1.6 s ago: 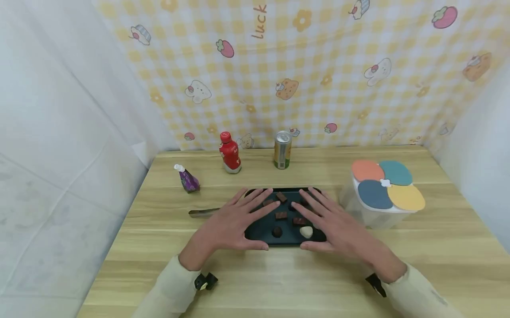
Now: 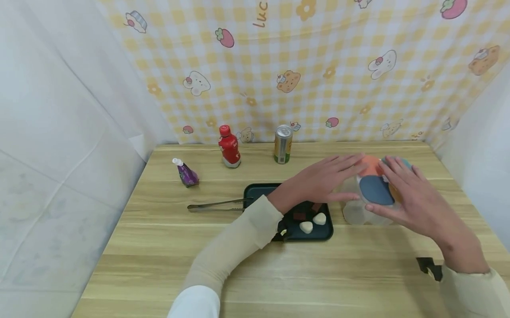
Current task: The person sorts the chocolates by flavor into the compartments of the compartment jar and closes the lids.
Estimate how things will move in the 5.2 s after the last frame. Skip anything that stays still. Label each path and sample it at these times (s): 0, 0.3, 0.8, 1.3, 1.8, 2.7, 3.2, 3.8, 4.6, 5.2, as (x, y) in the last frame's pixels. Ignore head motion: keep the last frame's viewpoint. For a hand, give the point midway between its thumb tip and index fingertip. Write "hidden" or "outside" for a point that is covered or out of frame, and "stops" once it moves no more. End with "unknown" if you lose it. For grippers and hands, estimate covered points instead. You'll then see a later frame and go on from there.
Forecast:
dark blue jar lid flap: (375, 190) (375, 190) (376, 190) (377, 190) (377, 190) (383, 178) stops
left hand: (361, 183) (365, 182) (364, 183) (364, 183) (364, 182) (368, 181) (365, 185) (305, 194) (243, 201) (222, 210)
right hand: (373, 186) (370, 185) (368, 185) (369, 185) (371, 183) (380, 174) stops

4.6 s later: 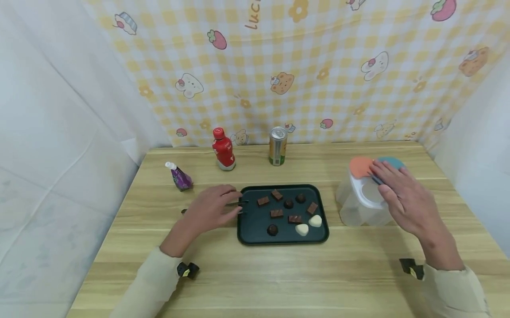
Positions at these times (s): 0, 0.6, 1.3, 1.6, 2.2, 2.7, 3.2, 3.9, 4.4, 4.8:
metal tongs: (231, 206) (219, 208) (219, 208) (222, 207) (230, 205) (232, 204) (232, 204) (252, 194) (297, 191) (324, 192)
rectangular brown chocolate: (263, 201) (263, 201) (263, 201) (263, 201) (263, 201) (263, 201) (264, 201) (285, 190) (331, 189) (359, 189)
left hand: (238, 204) (217, 213) (214, 213) (217, 212) (230, 209) (232, 208) (232, 207) (249, 199) (291, 196) (315, 195)

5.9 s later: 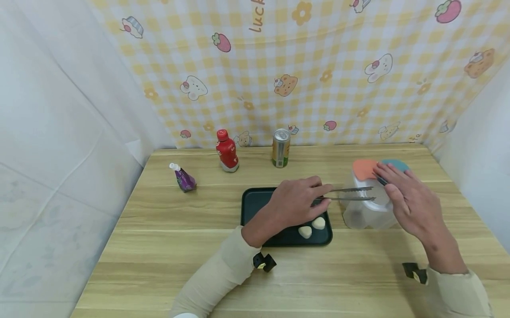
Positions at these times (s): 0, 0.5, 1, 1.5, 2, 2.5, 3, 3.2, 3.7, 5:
metal tongs: (338, 194) (327, 196) (281, 210) (257, 214) (253, 217) (252, 217) (252, 216) (252, 216) (263, 202) (337, 191)
rectangular brown chocolate: (280, 215) (280, 215) (280, 215) (280, 215) (280, 215) (278, 214) (279, 214) (279, 214) (292, 201) (369, 191)
left hand: (330, 195) (319, 198) (278, 212) (255, 217) (249, 219) (249, 218) (250, 218) (250, 218) (261, 206) (331, 192)

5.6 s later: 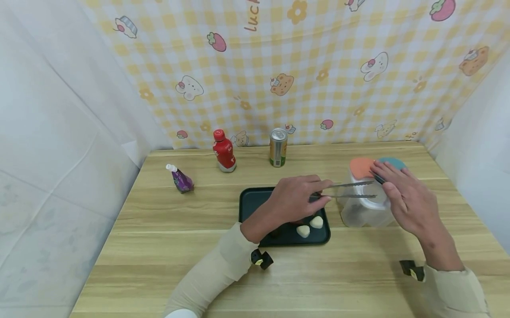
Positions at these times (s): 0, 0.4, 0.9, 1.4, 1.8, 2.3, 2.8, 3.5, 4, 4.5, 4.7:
metal tongs: (335, 191) (330, 190) (308, 192) (272, 197) (252, 194) (250, 189) (253, 185) (251, 192) stops
left hand: (330, 192) (326, 192) (304, 195) (268, 200) (252, 197) (249, 193) (249, 188) (248, 196) stops

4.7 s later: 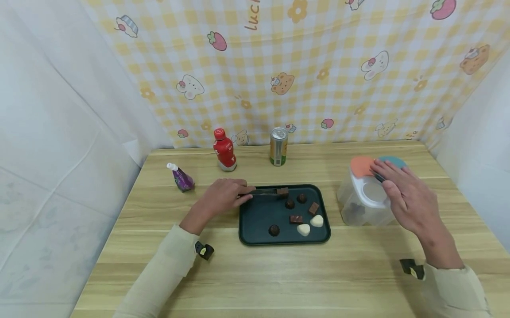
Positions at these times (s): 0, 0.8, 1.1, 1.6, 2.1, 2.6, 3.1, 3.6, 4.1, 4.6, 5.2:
metal tongs: (253, 192) (300, 192) (319, 190) (332, 190) (332, 190) (329, 191) (300, 200) (272, 212) (266, 216) stops
rectangular brown chocolate: (282, 191) (333, 189) (353, 185) (367, 186) (369, 192) hidden hidden hidden hidden hidden hidden
left hand: (250, 196) (293, 197) (310, 194) (323, 193) (325, 193) (323, 193) (298, 202) (271, 215) (264, 220) stops

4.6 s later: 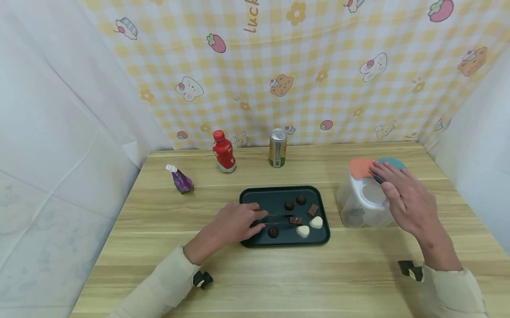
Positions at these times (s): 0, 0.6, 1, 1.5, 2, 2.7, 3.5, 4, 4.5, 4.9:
metal tongs: (265, 219) (266, 219) (266, 219) (266, 219) (272, 204) (325, 192) (329, 193) (329, 194) (306, 204) (292, 210)
rectangular brown chocolate: (296, 220) (295, 219) (295, 220) (295, 220) (305, 200) (360, 187) (367, 192) hidden hidden hidden
left hand: (263, 223) (262, 223) (262, 223) (262, 223) (268, 208) (315, 196) (323, 196) (323, 196) (306, 205) (291, 212)

